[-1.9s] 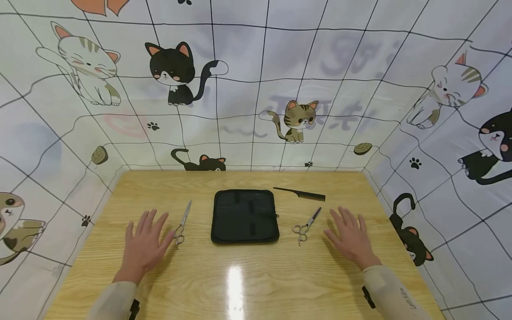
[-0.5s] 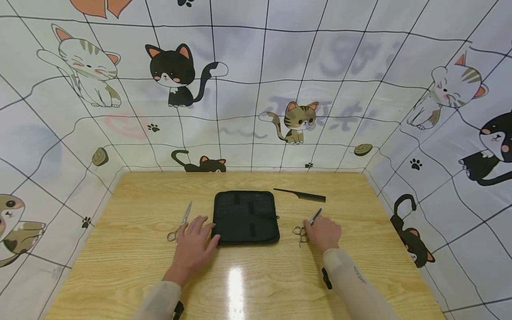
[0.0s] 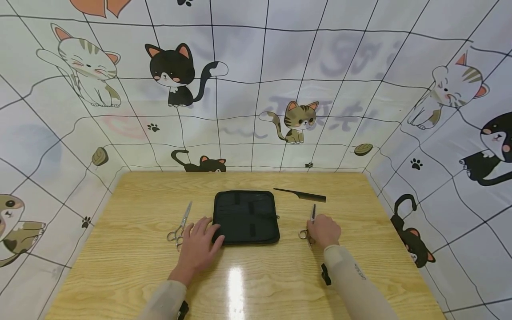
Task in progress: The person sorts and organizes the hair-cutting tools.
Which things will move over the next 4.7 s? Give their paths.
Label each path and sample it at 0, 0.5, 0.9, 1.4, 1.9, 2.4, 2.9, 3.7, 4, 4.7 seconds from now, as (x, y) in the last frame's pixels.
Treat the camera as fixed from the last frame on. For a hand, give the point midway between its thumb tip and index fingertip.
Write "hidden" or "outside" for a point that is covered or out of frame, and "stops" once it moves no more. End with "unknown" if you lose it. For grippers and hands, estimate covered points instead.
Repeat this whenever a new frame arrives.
silver thinning shears: (311, 224) (310, 221) (310, 222) (310, 222) (310, 224) (311, 224) (311, 223) (297, 216) (291, 215) (274, 219)
left hand: (223, 232) (226, 232) (226, 233) (226, 234) (226, 234) (226, 234) (227, 233) (236, 234) (242, 233) (260, 233)
right hand: (317, 227) (316, 232) (316, 233) (315, 234) (316, 234) (318, 233) (318, 225) (299, 218) (291, 218) (275, 222)

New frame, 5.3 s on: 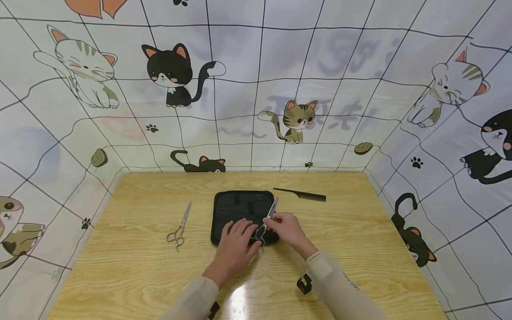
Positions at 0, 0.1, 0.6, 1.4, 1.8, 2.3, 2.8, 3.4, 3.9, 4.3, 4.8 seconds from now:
silver thinning shears: (267, 220) (266, 220) (264, 219) (263, 221) (262, 221) (262, 223) (260, 222) (258, 225) (252, 223) (240, 222) (229, 221)
left hand: (262, 234) (262, 234) (261, 235) (261, 236) (260, 236) (258, 236) (258, 235) (255, 233) (249, 230) (237, 228) (225, 225)

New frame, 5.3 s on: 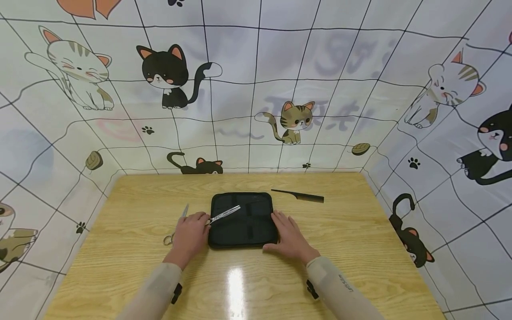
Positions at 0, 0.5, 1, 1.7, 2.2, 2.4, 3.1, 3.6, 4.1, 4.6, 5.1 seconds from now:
silver thinning shears: (215, 219) (207, 212) (208, 208) (213, 207) (216, 211) (216, 210) (223, 208) (228, 206) (230, 207) stops
left hand: (212, 222) (204, 216) (204, 212) (211, 209) (212, 211) (212, 210) (218, 208) (222, 207) stops

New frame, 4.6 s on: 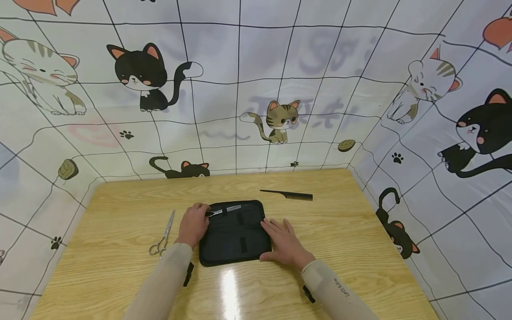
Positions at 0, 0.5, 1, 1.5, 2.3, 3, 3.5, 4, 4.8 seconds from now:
silver thinning shears: (219, 212) (221, 212) (226, 211) (226, 211) (228, 210) stops
left hand: (212, 214) (212, 213) (220, 214) (217, 214) (219, 216) (221, 214) stops

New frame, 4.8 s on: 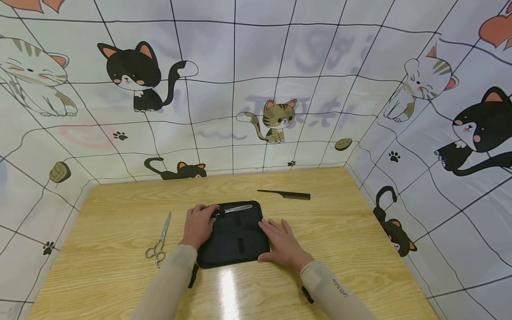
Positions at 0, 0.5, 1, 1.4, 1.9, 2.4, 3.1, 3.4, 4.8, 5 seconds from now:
silver pointed hair scissors: (162, 237) (162, 237) (162, 237) (162, 237) (162, 237) (162, 237) (162, 237) (162, 237) (154, 248) (154, 249)
left hand: (220, 213) (219, 213) (209, 216) (198, 221) (180, 223) (168, 225) (160, 235) (158, 237) (163, 250) (163, 250)

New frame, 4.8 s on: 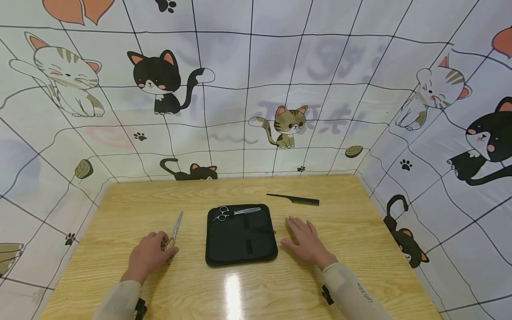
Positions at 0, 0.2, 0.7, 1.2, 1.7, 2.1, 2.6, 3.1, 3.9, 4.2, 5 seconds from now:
silver pointed hair scissors: (173, 237) (172, 237) (173, 236) (173, 236) (175, 238) (174, 239) (173, 234) (175, 228) (192, 224) (198, 222) (212, 221)
left hand: (175, 247) (174, 247) (174, 246) (174, 247) (176, 251) (175, 251) (174, 243) (180, 231) (199, 225) (205, 222) (219, 222)

